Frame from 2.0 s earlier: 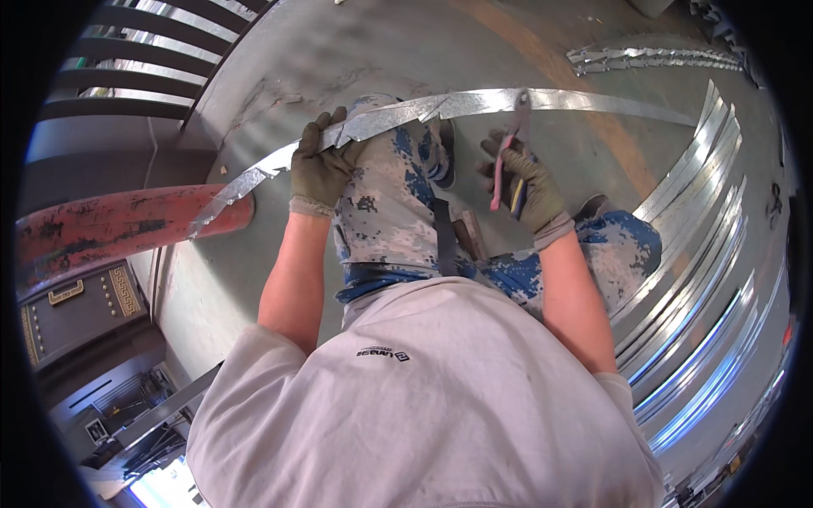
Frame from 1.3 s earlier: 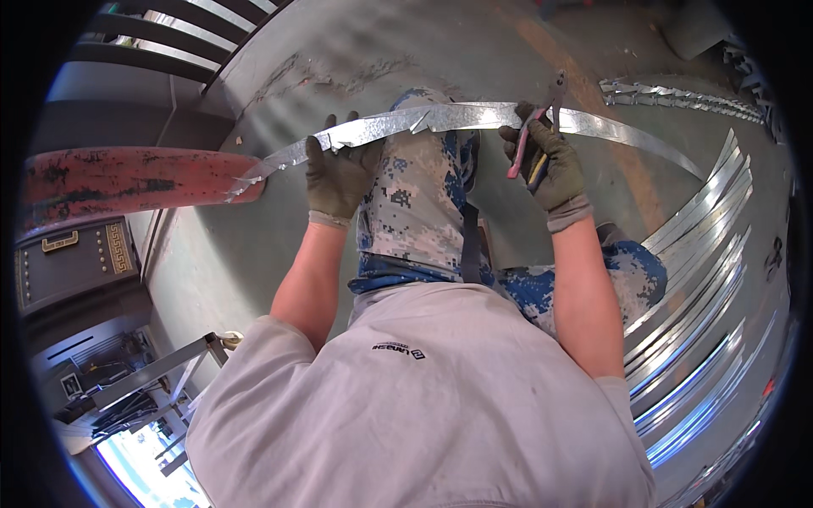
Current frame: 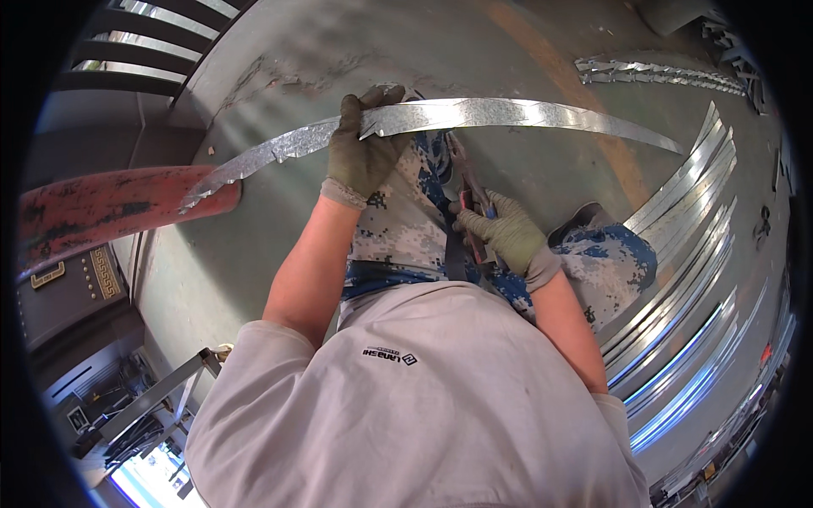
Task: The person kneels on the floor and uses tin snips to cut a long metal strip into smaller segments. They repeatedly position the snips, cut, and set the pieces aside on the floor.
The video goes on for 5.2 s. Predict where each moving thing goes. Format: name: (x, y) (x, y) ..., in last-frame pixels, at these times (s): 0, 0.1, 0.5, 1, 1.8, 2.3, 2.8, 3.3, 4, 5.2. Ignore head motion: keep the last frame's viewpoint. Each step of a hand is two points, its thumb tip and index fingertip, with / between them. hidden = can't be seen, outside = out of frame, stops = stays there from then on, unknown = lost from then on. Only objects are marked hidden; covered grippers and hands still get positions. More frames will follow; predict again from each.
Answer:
red and yellow handled pliers: (470, 184) (469, 185) (476, 187) (465, 184) (457, 184) (460, 188) (461, 182) (481, 185) (481, 184) (506, 191)
left hand: (341, 98)/(378, 92) (341, 99)/(377, 93) (342, 101)/(375, 97) (341, 102)/(376, 98) (342, 103)/(371, 102) (336, 103)/(358, 108) (342, 100)/(361, 104) stops
right hand: (460, 215)/(457, 204) (458, 217)/(457, 205) (461, 210)/(462, 202) (450, 208)/(454, 202) (440, 212)/(441, 208) (466, 215)/(434, 204) (467, 214)/(431, 201) (465, 217)/(462, 205) (463, 208)/(464, 201) (496, 211)/(481, 189)

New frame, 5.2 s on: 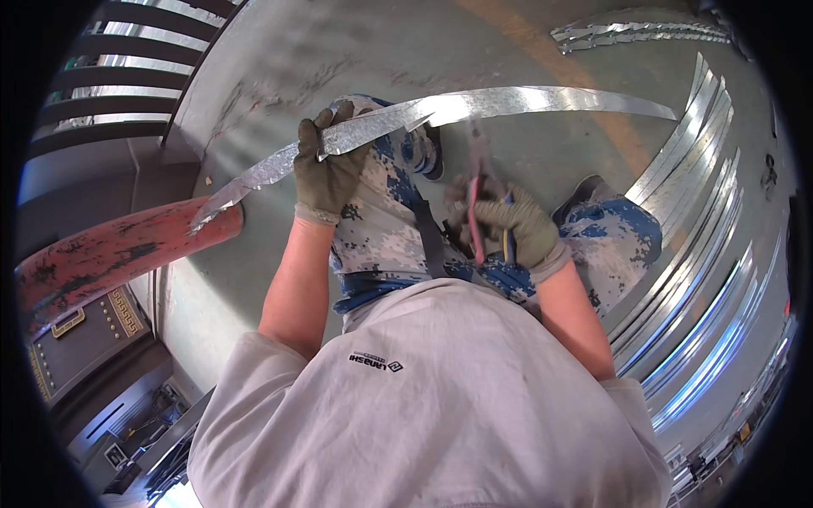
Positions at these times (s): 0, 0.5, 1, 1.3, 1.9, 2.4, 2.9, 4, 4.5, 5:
long notched silver metal strip: (400, 116) (384, 111) (357, 127) (370, 136) (386, 139) (392, 134) (395, 136) (398, 136) (401, 127) (403, 129)
red and yellow handled pliers: (484, 182) (514, 105) (489, 102) (458, 120) (469, 190) (457, 195) (453, 192) (442, 204) (442, 199) (447, 205)
left hand: (298, 125)/(323, 118) (265, 136)/(317, 99) (309, 152)/(337, 109) (295, 145)/(337, 108) (319, 131)/(351, 112) (322, 129)/(351, 111) (323, 130)/(353, 115) (316, 141)/(337, 124) (318, 136)/(337, 129) (318, 134)/(342, 121)
right hand: (476, 205)/(459, 184) (512, 102)/(496, 84) (479, 100)/(460, 86) (446, 117)/(430, 103) (459, 224)/(456, 208) (445, 222)/(446, 219) (439, 220)/(445, 214) (445, 227)/(417, 221) (445, 226)/(417, 217) (456, 218)/(418, 217)

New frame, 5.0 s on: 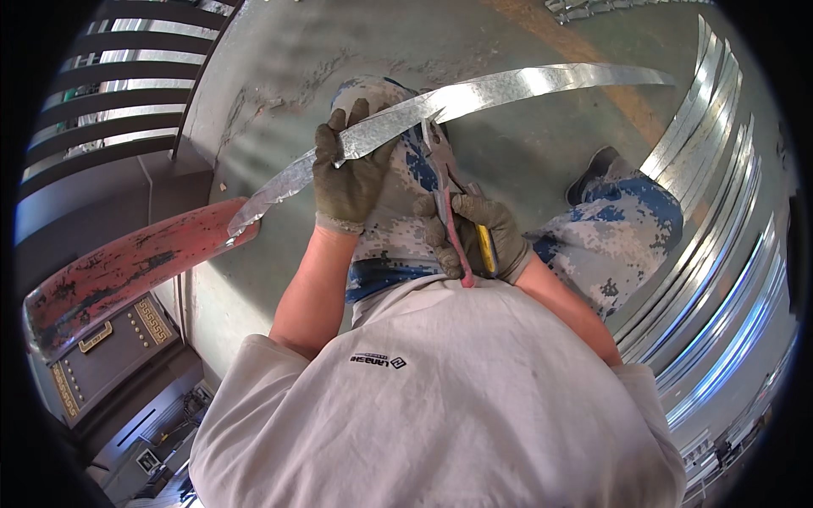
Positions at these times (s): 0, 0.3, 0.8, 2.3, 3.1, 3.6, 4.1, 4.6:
red and yellow handled pliers: (452, 190) (448, 192) (478, 181) (475, 180) (461, 188) (467, 186) (508, 177) (512, 170)
left hand: (315, 131)/(337, 115) (316, 123)/(337, 112) (318, 127)/(335, 131) (318, 136)/(329, 157) (315, 142)/(323, 149) (315, 138)/(325, 150) (308, 136)/(324, 133) (304, 143)/(320, 129)
right hand: (462, 203)/(423, 205) (463, 207)/(423, 202) (467, 207)/(458, 195) (468, 200)/(464, 196) (464, 211)/(436, 199) (464, 214)/(447, 197) (493, 193)/(490, 186) (499, 189)/(503, 188)

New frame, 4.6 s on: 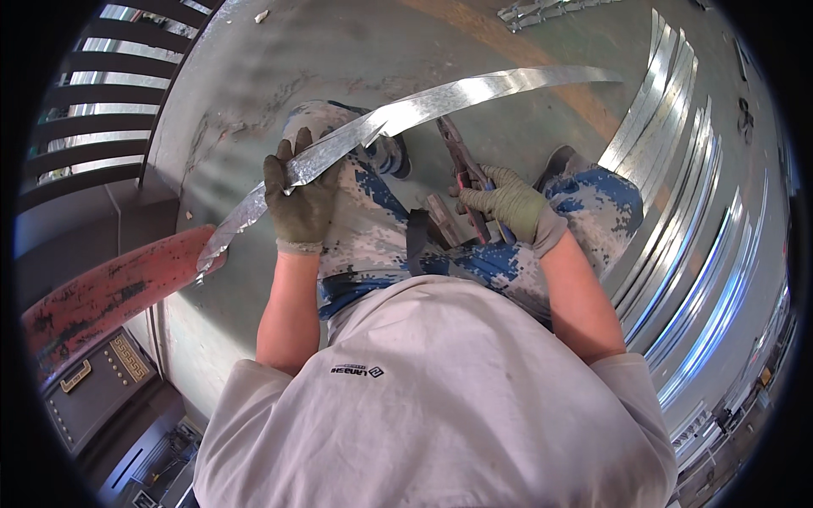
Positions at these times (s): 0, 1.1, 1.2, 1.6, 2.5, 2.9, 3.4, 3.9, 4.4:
long notched silver metal strip: (362, 130) (384, 131) (378, 134) (367, 133) (360, 137) (361, 134) (355, 122) stops
red and yellow handled pliers: (467, 174) (460, 178) (450, 178) (445, 174) (430, 193) (433, 192) (438, 184) (447, 171) (446, 167)
left hand: (266, 163)/(281, 149) (260, 178)/(271, 162) (257, 185)/(268, 170) (249, 180)/(259, 167) (365, 112)/(410, 114) (375, 105)/(415, 109) (367, 96)/(397, 90) stops
right hand: (456, 194)/(460, 193) (458, 193)/(438, 193) (453, 195)/(426, 196) (461, 196)/(414, 198) (440, 197)/(405, 197) (441, 199)/(406, 199) (433, 205)/(417, 195) (436, 193)/(439, 193) (435, 189)/(440, 188)

